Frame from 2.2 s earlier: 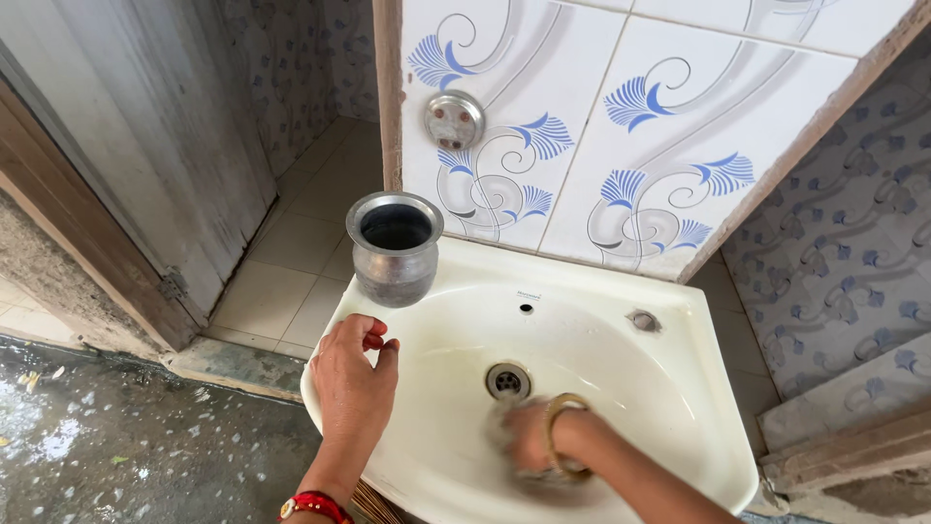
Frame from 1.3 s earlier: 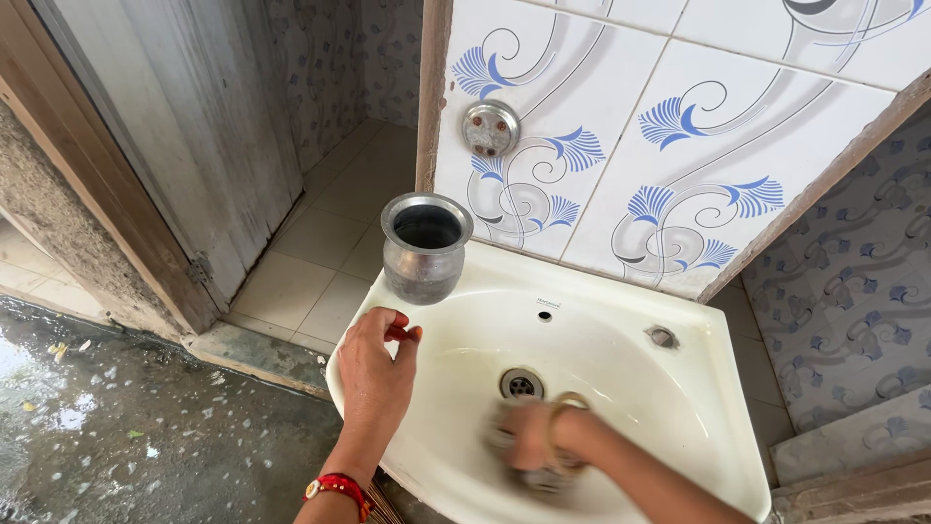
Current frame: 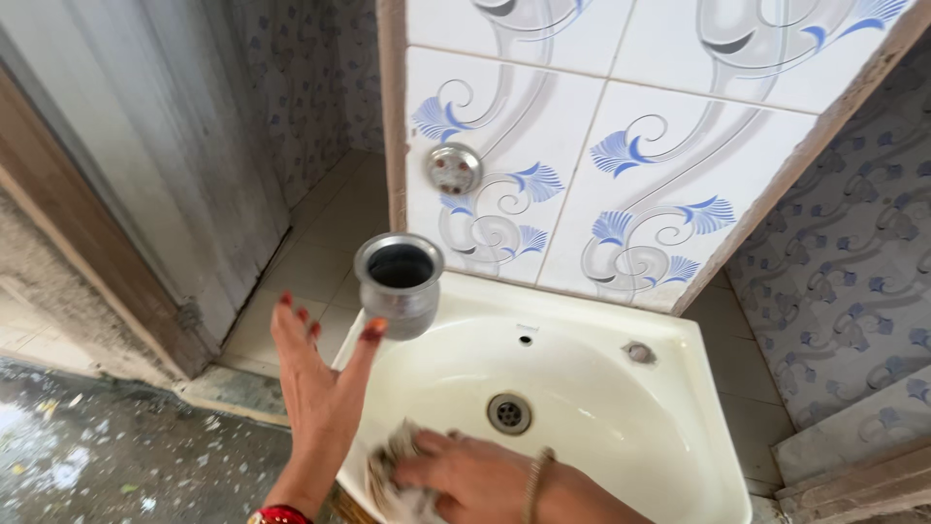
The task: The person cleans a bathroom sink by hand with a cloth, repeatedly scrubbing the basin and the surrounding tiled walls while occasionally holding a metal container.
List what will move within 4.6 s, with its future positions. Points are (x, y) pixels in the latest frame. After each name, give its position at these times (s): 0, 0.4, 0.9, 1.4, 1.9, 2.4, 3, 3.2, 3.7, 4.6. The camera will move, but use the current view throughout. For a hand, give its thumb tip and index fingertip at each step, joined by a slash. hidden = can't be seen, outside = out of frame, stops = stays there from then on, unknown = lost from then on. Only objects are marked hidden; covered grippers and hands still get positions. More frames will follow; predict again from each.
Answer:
small metal pot: (400, 285) (390, 278) (322, 215) (356, 256) (394, 279) stops
grayish cleaning cloth: (403, 477) (473, 430) (365, 345) (426, 296) (603, 322) (594, 320) (608, 341) (549, 300) (663, 340) (474, 307)
left hand: (378, 328)/(285, 298) (419, 301)/(381, 277) (342, 225)/(308, 216) (378, 261)/(344, 260) (409, 284)/(387, 272) (426, 319)/(351, 256) (426, 344)/(340, 272) (427, 344)/(345, 269) (422, 360)/(356, 280) (432, 352)/(349, 278)
right hand: (441, 507)/(401, 486) (482, 442)/(460, 416) (368, 375)/(358, 354) (430, 324)/(408, 299) (599, 350)/(605, 326) (605, 356)/(601, 318) (588, 360)/(600, 331) (537, 333)/(529, 311) (670, 382)/(666, 354) (494, 351)/(474, 317)

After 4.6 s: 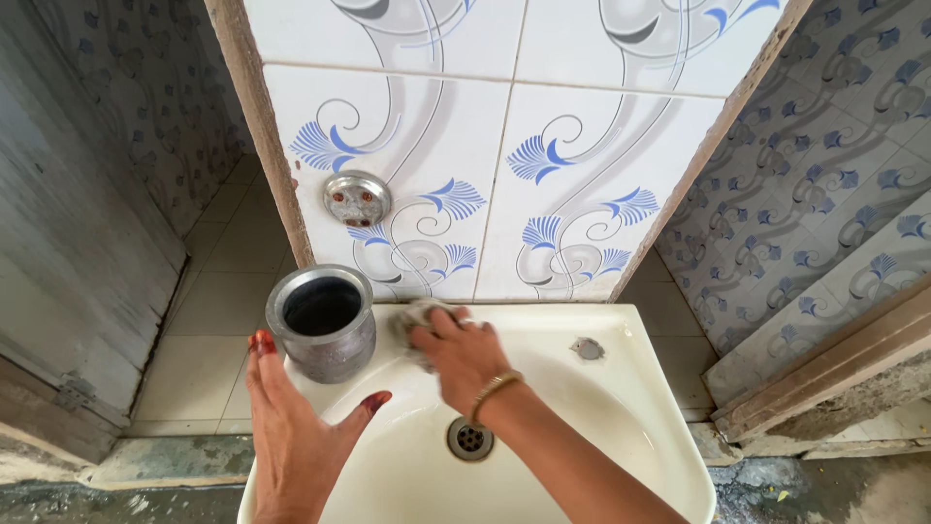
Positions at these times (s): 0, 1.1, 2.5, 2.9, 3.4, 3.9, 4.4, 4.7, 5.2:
small metal pot: (323, 323) (319, 303) (327, 324) stops
grayish cleaning cloth: (420, 327) (340, 400) (555, 420) (567, 422) (582, 424) (418, 509) (480, 388) (418, 372) (569, 459)
left hand: (385, 397)/(266, 341) (343, 305)/(313, 300) (358, 372)/(263, 335) (379, 404)/(365, 375) (395, 412)/(383, 382) (394, 414)/(389, 388) (393, 406)/(394, 377) (388, 415)/(392, 383) (389, 417)/(399, 383)
right hand: (451, 370)/(423, 339) (343, 439)/(307, 424) (547, 483)/(527, 434) (390, 498)/(369, 481) (585, 491)/(563, 437) outside/(395, 491) (503, 450)/(484, 399) (445, 406)/(413, 410) (570, 509)/(567, 451)

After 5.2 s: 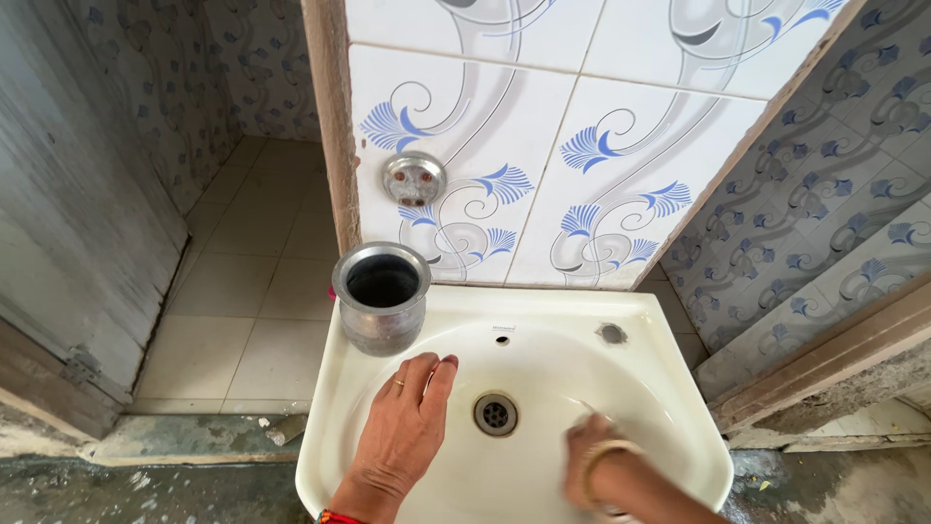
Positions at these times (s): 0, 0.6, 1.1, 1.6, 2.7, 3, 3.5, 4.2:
grayish cleaning cloth: (589, 444) (555, 448) (528, 451) (537, 375) (492, 453) (450, 467) (492, 483) (544, 504)
left hand: (435, 391)/(449, 359) (438, 389)/(440, 362) (430, 382)/(434, 353) (427, 382)/(429, 356) (430, 389)/(439, 357) (414, 372)/(397, 349) (474, 395)/(451, 369) (462, 460)/(456, 465)
right hand: (591, 489)/(586, 436) (439, 440)/(425, 429) (536, 479)/(513, 444) (552, 416)/(514, 392) (490, 484)/(472, 444) (462, 483)/(437, 477) (562, 485)/(534, 461) outside/(569, 508)

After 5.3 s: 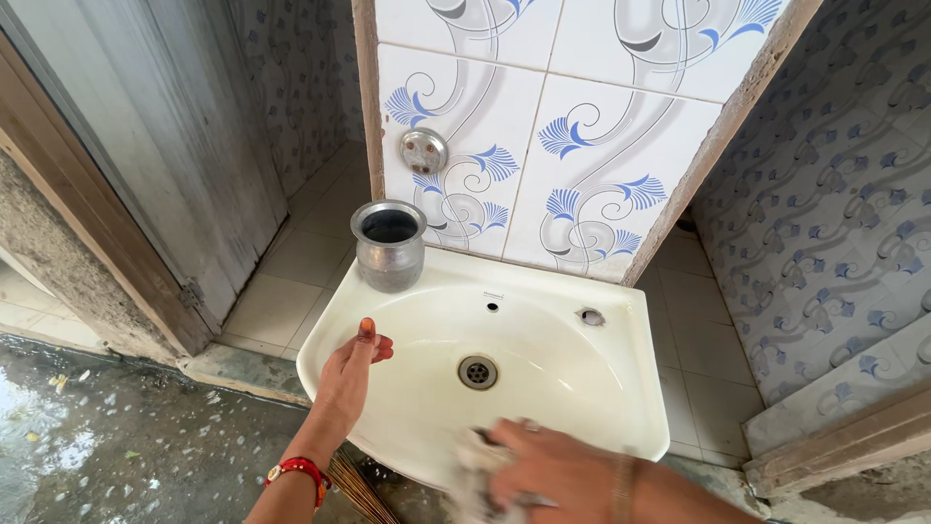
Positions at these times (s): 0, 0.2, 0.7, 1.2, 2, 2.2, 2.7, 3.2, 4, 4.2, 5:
grayish cleaning cloth: (480, 477) (610, 462) (369, 424) (373, 400) (434, 283) (433, 280) (477, 245) (490, 227) (472, 245) (484, 234) hidden
left hand: (363, 324)/(385, 350) (365, 325)/(389, 350) (303, 319)/(346, 319) (353, 351)/(353, 343) (463, 257)/(446, 259) (456, 250)/(448, 255) (495, 230)/(485, 212) (500, 195)/(482, 218) (463, 178)/(469, 201) (498, 209)/(502, 177) (513, 217)/(498, 230)
right hand: (536, 517)/(527, 511) (652, 490)/(631, 490) (393, 443)/(380, 419) (352, 378)/(348, 360) (478, 248)/(456, 238) (468, 252)/(434, 276) (517, 178)/(450, 200) (515, 210)/(466, 236) (484, 216)/(456, 220) (495, 206)/(450, 190) (532, 214)/(494, 225)

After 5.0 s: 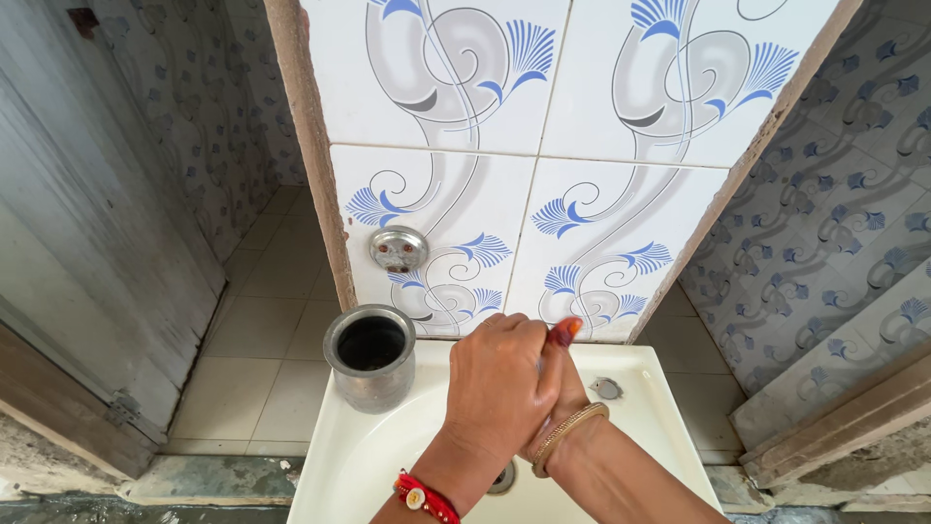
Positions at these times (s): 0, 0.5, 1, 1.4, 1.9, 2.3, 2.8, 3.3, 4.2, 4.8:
small metal pot: (371, 358) (371, 358) (371, 358) (373, 357) (403, 339) (397, 327) (368, 359) (376, 361) stops
grayish cleaning cloth: hidden hidden (504, 412) (491, 425) (471, 447) (469, 373) (488, 365) (490, 378) (570, 370) (552, 381)
left hand: (554, 340)/(536, 357) (521, 291)/(512, 352) (482, 344)/(489, 352) (426, 373)/(376, 352) (442, 405)/(455, 372) (449, 366)/(436, 324) (399, 372)/(365, 349) (421, 397)/(385, 373) (505, 379)/(512, 363) (441, 458)/(453, 414)
right hand: (558, 307)/(515, 326) (531, 329)/(513, 351) (514, 360)/(477, 366) (501, 393)/(500, 395) (453, 424)/(464, 397) (459, 360)/(468, 345) (486, 344)/(500, 311) (480, 329)/(513, 310) (566, 385)/(596, 368) (551, 400)/(557, 367)

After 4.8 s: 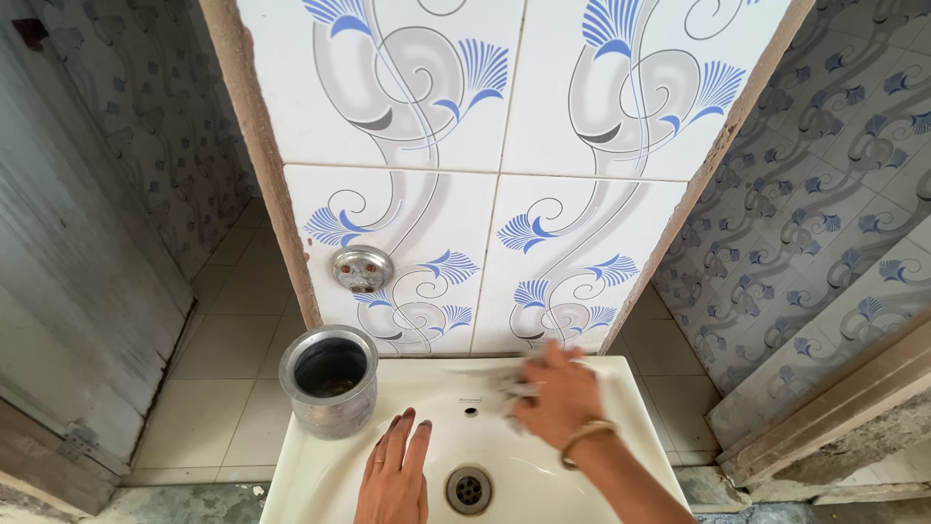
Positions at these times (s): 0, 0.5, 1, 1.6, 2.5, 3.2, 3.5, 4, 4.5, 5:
grayish cleaning cloth: (521, 387) (523, 415) (462, 376) (473, 400) (564, 443) (537, 465) (379, 471) outside (550, 472) hidden
left hand: (411, 471)/(423, 425) (382, 404)/(296, 372) (382, 418)/(262, 379) (354, 465)/(294, 430) (391, 505)/(376, 484) outside/(337, 494) (336, 516)/(327, 489) (364, 515)/(352, 469) (367, 506)/(362, 476) (387, 480)/(358, 450)
right hand: (520, 407)/(526, 373) (521, 437)/(529, 399) (471, 413)/(450, 383) (472, 432)/(463, 395) (577, 445)/(555, 423) (543, 453)/(532, 432) (374, 501)/(395, 443) outside (535, 487)/(520, 464) outside/(341, 517)

